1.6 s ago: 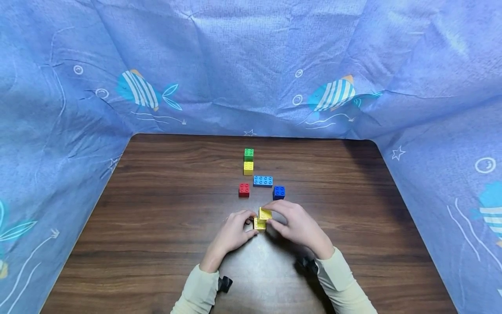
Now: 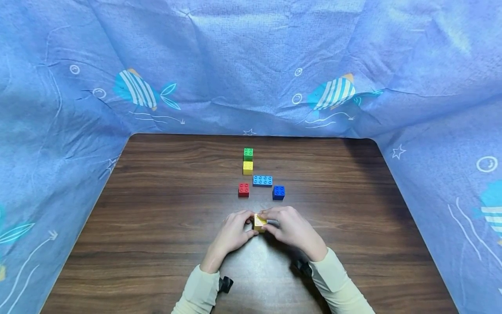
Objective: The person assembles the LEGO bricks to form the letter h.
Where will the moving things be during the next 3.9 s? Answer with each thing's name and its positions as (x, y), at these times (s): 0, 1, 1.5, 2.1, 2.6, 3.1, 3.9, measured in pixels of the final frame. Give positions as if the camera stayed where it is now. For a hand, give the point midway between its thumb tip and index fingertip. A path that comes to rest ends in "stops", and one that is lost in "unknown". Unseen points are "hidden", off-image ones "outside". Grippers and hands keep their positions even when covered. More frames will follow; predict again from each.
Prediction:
yellow square brick: (259, 229) (259, 230) (259, 230) (259, 229) (235, 214) (195, 201) (187, 200)
yellow square brick: (260, 221) (260, 221) (260, 221) (261, 221) (233, 206) (191, 194) (182, 192)
left hand: (257, 228) (257, 227) (259, 227) (260, 227) (232, 213) (189, 199) (179, 196)
right hand: (260, 223) (260, 224) (261, 224) (259, 219) (275, 189) stops

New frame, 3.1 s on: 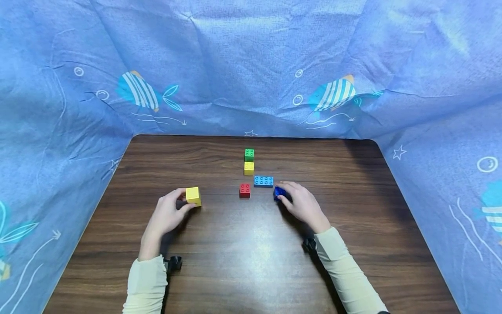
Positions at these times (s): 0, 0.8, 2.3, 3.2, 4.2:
yellow square brick: (193, 194) (184, 193) stops
red square brick: (245, 190) (245, 190) (245, 190) (245, 190) (262, 225)
left hand: (190, 199) (181, 197) (223, 172) (245, 188) (263, 226)

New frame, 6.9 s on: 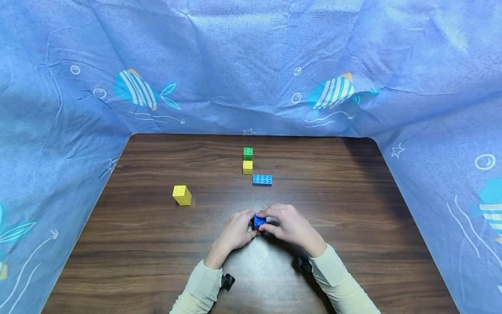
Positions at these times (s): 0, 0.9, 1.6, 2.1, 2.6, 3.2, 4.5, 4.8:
red square brick: hidden hidden hidden hidden hidden (262, 214) (289, 204) (289, 204)
dark blue square brick: (260, 222) (260, 222) (261, 221) (262, 222) (261, 222) (268, 207) (293, 195) (293, 195)
left hand: (259, 228) (259, 229) (259, 228) (259, 228) (260, 227) (246, 208) (178, 190) (180, 190)
right hand: (258, 224) (258, 224) (260, 225) (260, 224) (260, 224) (269, 208) (294, 195) (294, 196)

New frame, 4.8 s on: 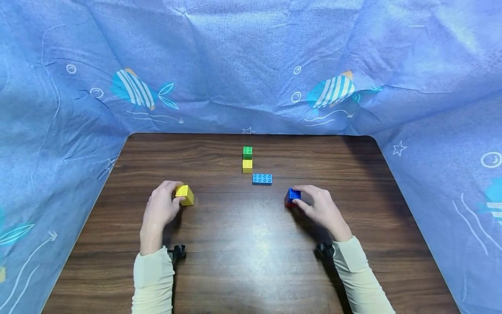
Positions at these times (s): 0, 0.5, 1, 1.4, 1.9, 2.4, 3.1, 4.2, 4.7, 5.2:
yellow square brick: (188, 201) (223, 210) (246, 218) (250, 220) (252, 221) (252, 221) hidden (252, 221) (263, 219) (267, 213)
yellow square brick: (184, 193) (221, 202) (244, 210) (248, 210) (251, 211) (251, 212) hidden (251, 211) (262, 210) (266, 206)
red square brick: (289, 204) (282, 211) stops
dark blue square brick: (293, 195) (287, 203) stops
long light blue brick: (262, 179) (262, 179) (262, 179) (262, 179) (262, 179) (262, 179) (262, 179) (262, 179) (272, 177) (279, 192)
left hand: (180, 191) (221, 201) (246, 211) (250, 212) stops
right hand: (294, 196) (287, 203) (285, 205) (285, 206) (283, 206) (277, 172) (261, 179) (261, 179) (273, 176) (281, 194)

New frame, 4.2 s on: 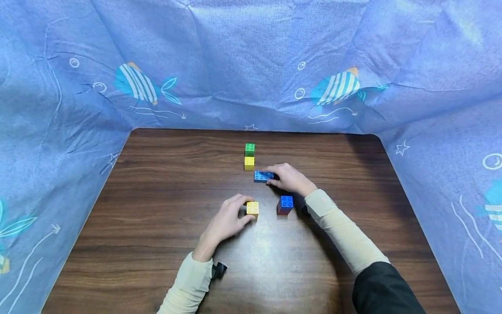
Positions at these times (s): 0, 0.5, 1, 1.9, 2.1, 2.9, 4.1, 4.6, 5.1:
yellow square brick: (253, 218) (264, 216) (269, 211) stops
yellow square brick: (253, 208) (264, 207) (268, 203) (268, 207) stops
long light blue brick: (264, 176) (274, 174) (281, 189) (276, 200) stops
left hand: (255, 210) (266, 209) (269, 202) (269, 204) (270, 202) (268, 203) (271, 198) stops
right hand: (263, 177) (275, 174) (283, 192) (278, 203) stops

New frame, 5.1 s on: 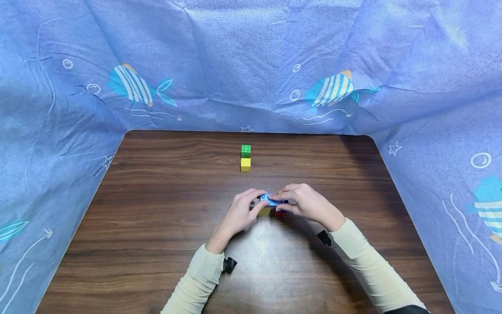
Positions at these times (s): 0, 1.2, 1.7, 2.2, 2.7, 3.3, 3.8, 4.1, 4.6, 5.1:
yellow square brick: (264, 213) (264, 214) (265, 214) (265, 214) (270, 209) (280, 207) stops
yellow square brick: (265, 209) (265, 210) (266, 211) (266, 210) (270, 206) (280, 203) stops
red square brick: (279, 214) (279, 214) (280, 215) (280, 216) (285, 211) (295, 208) stops
dark blue square brick: (285, 202) (285, 202) (286, 205) (286, 204) (291, 200) (303, 196) stops
long light blue brick: (271, 200) (271, 201) (272, 201) (272, 200) (277, 196) (289, 193) stops
left hand: (268, 199) (268, 200) (269, 201) (269, 200) (267, 196) (241, 165) (245, 161) stops
right hand: (273, 205) (274, 204) (276, 202) (276, 204) (282, 199) (294, 197) stops

